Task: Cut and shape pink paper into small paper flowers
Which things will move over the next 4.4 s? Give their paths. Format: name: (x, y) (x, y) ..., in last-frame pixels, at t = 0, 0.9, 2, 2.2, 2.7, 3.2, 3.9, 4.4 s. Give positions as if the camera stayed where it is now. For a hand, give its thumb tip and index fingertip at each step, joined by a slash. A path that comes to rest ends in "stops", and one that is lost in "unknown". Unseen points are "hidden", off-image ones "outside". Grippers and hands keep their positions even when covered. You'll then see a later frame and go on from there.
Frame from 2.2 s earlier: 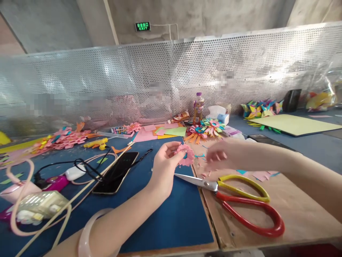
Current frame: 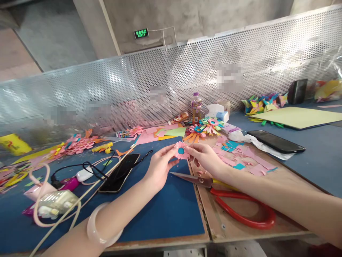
pink paper flower with blue center: (181, 151) (186, 149) (183, 147) (183, 146) (182, 146) (182, 146) (167, 140) (171, 143)
pile of pink and blue paper scraps: (239, 156) (239, 156) (239, 156) (239, 156) (239, 156) (239, 156) (234, 151) (229, 150)
left hand: (178, 149)/(179, 145) (183, 153)/(186, 146) (181, 150)/(180, 144) (181, 151)/(180, 144) (181, 150)/(179, 144) (179, 149)/(180, 144) (165, 144)/(164, 141) (167, 146)/(167, 143)
right hand: (186, 146)/(186, 155) (191, 143)/(193, 153) (187, 150)/(180, 141) (187, 150)/(180, 140) (187, 150)/(180, 140) (189, 150)/(180, 140) (203, 175)/(192, 172) (215, 171)/(204, 175)

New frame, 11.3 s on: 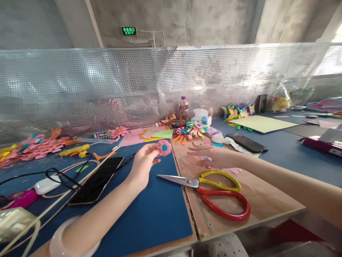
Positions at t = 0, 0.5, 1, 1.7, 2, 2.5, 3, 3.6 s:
scissors with red and yellow handles: (201, 186) (201, 186) (201, 186) (154, 169) stops
pile of pink and blue paper scraps: (222, 166) (222, 166) (222, 166) (222, 166) (222, 166) (222, 166) (220, 162) (223, 157)
right hand: (201, 162)/(189, 154) (201, 166)/(198, 164) (215, 198)/(208, 177) (160, 177)/(168, 170) (171, 203)/(168, 181) (196, 166)/(189, 157) (202, 147)/(195, 145) (214, 140)/(212, 141)

